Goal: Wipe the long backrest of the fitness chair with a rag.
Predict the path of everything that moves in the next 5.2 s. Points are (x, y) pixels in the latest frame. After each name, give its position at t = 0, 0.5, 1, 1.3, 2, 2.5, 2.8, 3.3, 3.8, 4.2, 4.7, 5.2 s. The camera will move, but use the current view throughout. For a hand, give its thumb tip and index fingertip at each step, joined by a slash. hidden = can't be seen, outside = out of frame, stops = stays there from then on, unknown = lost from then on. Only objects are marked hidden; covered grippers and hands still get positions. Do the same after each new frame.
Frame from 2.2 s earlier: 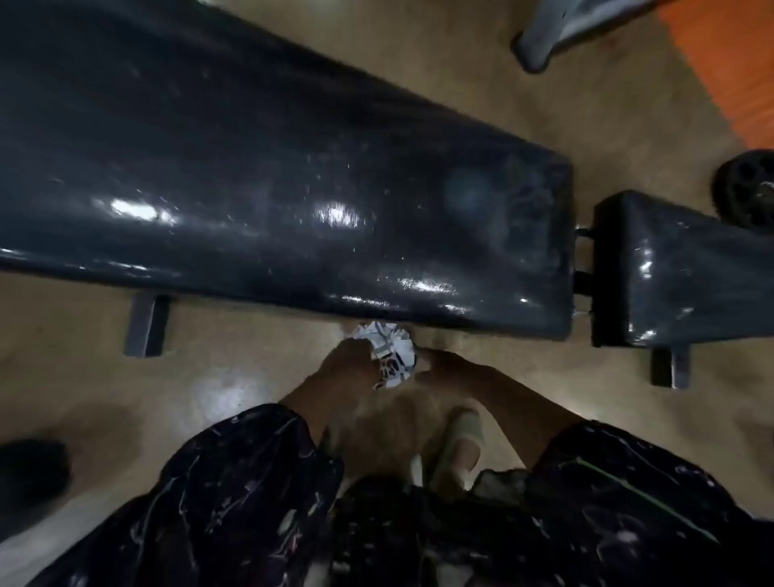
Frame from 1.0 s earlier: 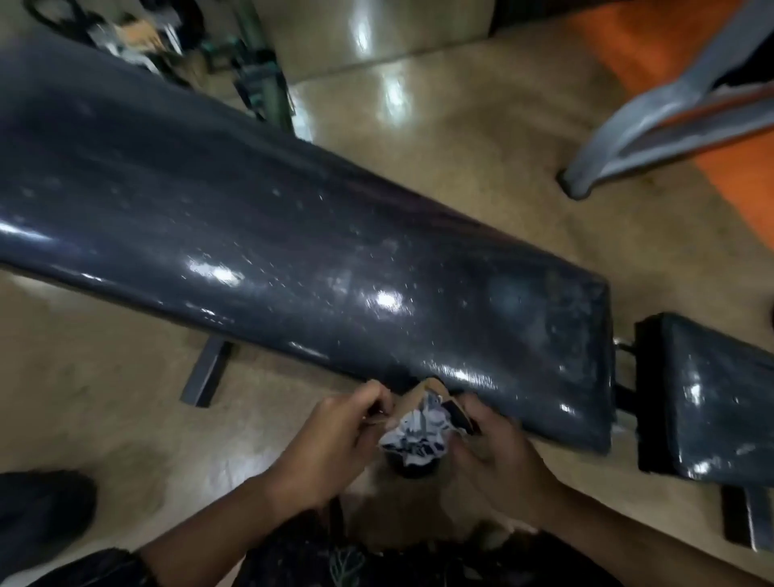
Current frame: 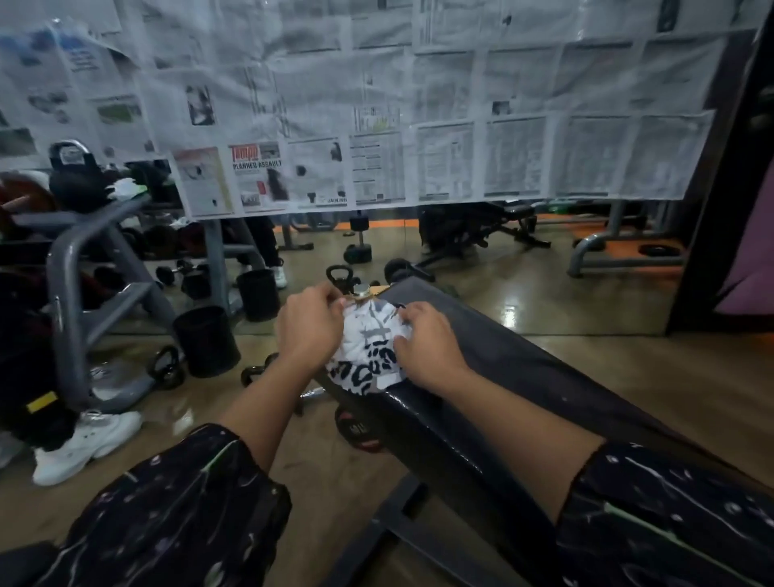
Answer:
white patterned round rag: (366, 346) (377, 333) (378, 323) (405, 320) (380, 326) (381, 329) (405, 311) (403, 317) (413, 306) (430, 310) (423, 305) (421, 303)
left hand: (338, 293)/(338, 297) (329, 328)/(339, 315) (347, 359)/(326, 311) (353, 372)/(333, 317) (359, 376)/(331, 319) (358, 376)/(335, 322) (355, 375)/(333, 320) (357, 375)/(336, 318) (363, 358)/(348, 311) (370, 359)/(354, 311) stops
right hand: (403, 335)/(399, 313) (333, 348)/(327, 315) (339, 327)/(328, 306) (387, 318)/(374, 300) (346, 331)/(337, 309) (353, 336)/(339, 312) (381, 312)/(370, 295) (377, 317)/(366, 297) (388, 304)/(378, 289) (415, 311)/(402, 293) (409, 302)/(398, 287) (412, 302)/(403, 286)

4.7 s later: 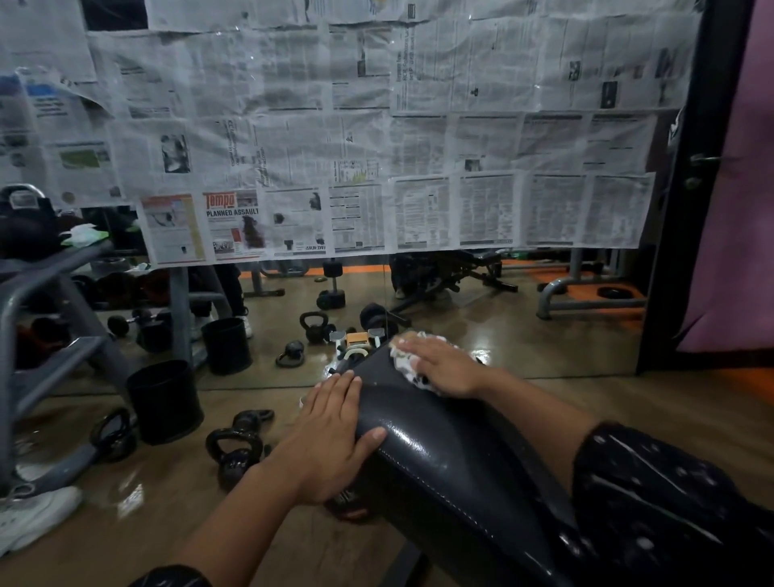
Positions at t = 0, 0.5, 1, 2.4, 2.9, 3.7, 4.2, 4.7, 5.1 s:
white patterned round rag: (427, 361) (424, 358) (426, 352) (444, 394) (446, 388) (418, 427) (436, 451) (442, 457) (423, 439)
left hand: (383, 428)/(359, 372) (383, 428)/(359, 372) (382, 430)/(360, 374) (383, 430)/(358, 374) (384, 429)/(358, 371) (403, 471)/(361, 373) stops
right hand: (413, 357)/(399, 341) (416, 357)/(403, 340) (418, 348)/(408, 334) (428, 389)/(410, 363) (428, 386)/(413, 358) (404, 433)/(381, 397) (415, 457)/(393, 412) (425, 459)/(399, 418) (401, 436)/(383, 398)

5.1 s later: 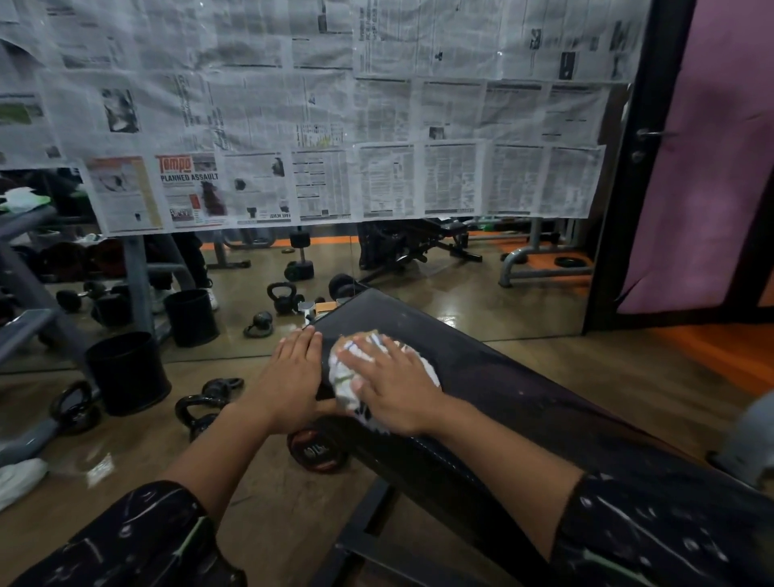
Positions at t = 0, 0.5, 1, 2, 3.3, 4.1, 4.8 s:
white patterned round rag: (379, 379) (380, 379) (390, 376) (403, 385) (453, 354) (451, 371) (489, 367)
left hand: (360, 405)/(321, 325) (358, 409)/(337, 329) stops
right hand: (358, 377)/(342, 346) (355, 385)/(344, 347) (370, 377)/(358, 345) (384, 391)/(371, 351) (437, 346)/(427, 325) (439, 369)/(422, 345) (483, 358)/(473, 340)

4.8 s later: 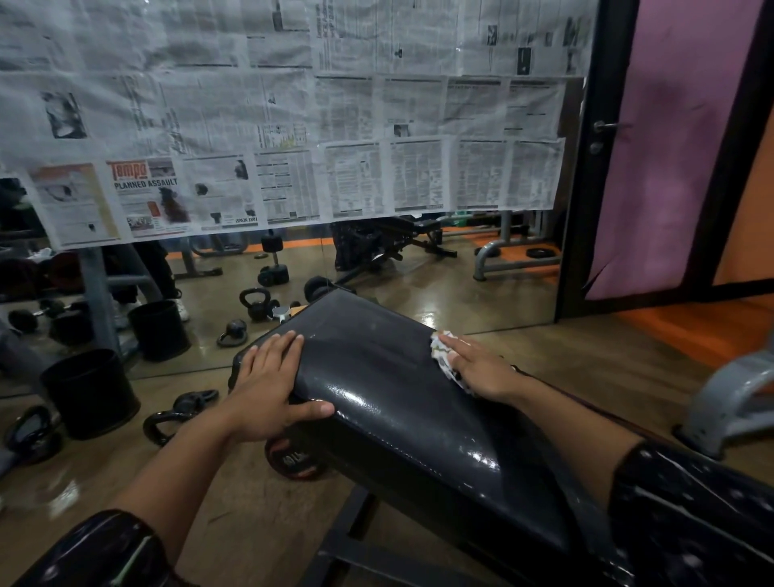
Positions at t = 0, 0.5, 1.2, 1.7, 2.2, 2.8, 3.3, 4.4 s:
white patterned round rag: (457, 361) (477, 370) (454, 389) (459, 412) (456, 433) (475, 464) (478, 462) (512, 481)
left hand: (334, 407)/(303, 330) (332, 408)/(303, 331) (332, 404)/(304, 335) (332, 404)/(305, 335) (325, 382)/(299, 336) (407, 374)/(403, 354) (389, 386)/(390, 371) (388, 385)/(390, 369)
right hand: (450, 352)/(440, 334) (465, 364)/(456, 344) (429, 390)/(418, 360) (435, 411)/(421, 377) (427, 427)/(417, 385) (448, 466)/(428, 419) (453, 460)/(435, 413) (492, 479)/(467, 431)

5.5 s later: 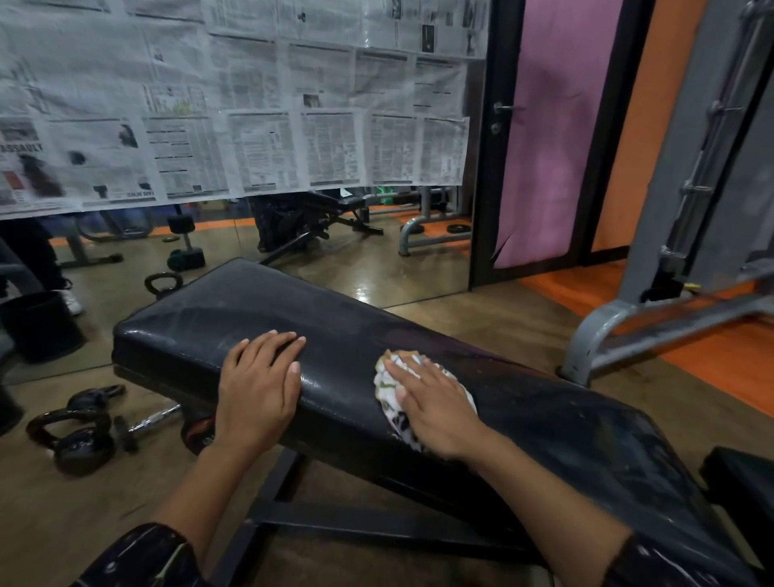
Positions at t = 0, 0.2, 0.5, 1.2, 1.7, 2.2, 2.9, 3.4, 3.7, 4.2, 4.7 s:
white patterned round rag: (421, 397) (370, 391) (398, 389) (360, 384) (356, 381) (365, 374) (412, 364) (421, 357) (394, 351) (396, 348) (408, 345)
right hand: (400, 385)/(388, 357) (346, 388)/(336, 354) (377, 376)/(367, 348) (334, 382)/(327, 346) (333, 379)/(323, 343) (343, 371)/(333, 336) (395, 358)/(383, 336) (404, 350)/(396, 330) (371, 349)/(364, 326) (375, 344)/(365, 326) (389, 341)/(381, 325)

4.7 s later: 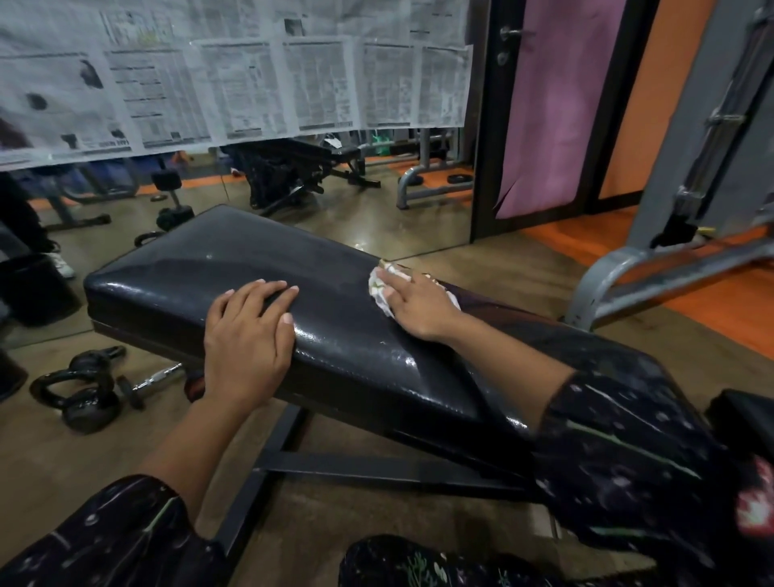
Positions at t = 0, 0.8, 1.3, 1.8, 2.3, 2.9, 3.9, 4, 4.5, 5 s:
white patterned round rag: (409, 293) (430, 289) (451, 298) (462, 304) (466, 318) (452, 340) (468, 357) (479, 385) (489, 395) (500, 384)
left hand: (284, 311)/(287, 288) (284, 310)/(286, 289) (284, 310)/(286, 290) (284, 310)/(286, 290) (284, 311)/(286, 289) (283, 310)/(285, 290) (288, 311)/(288, 289) (291, 310)/(290, 288) (416, 344)/(410, 335) (422, 349)/(414, 344)
right hand: (388, 289)/(379, 273) (425, 283)/(410, 285) (443, 292)/(435, 281) (450, 297)/(443, 283) (446, 312)/(439, 292) (426, 338)/(414, 309) (443, 353)/(427, 320) (457, 381)/(434, 345) (469, 396)/(445, 354) (474, 378)/(458, 342)

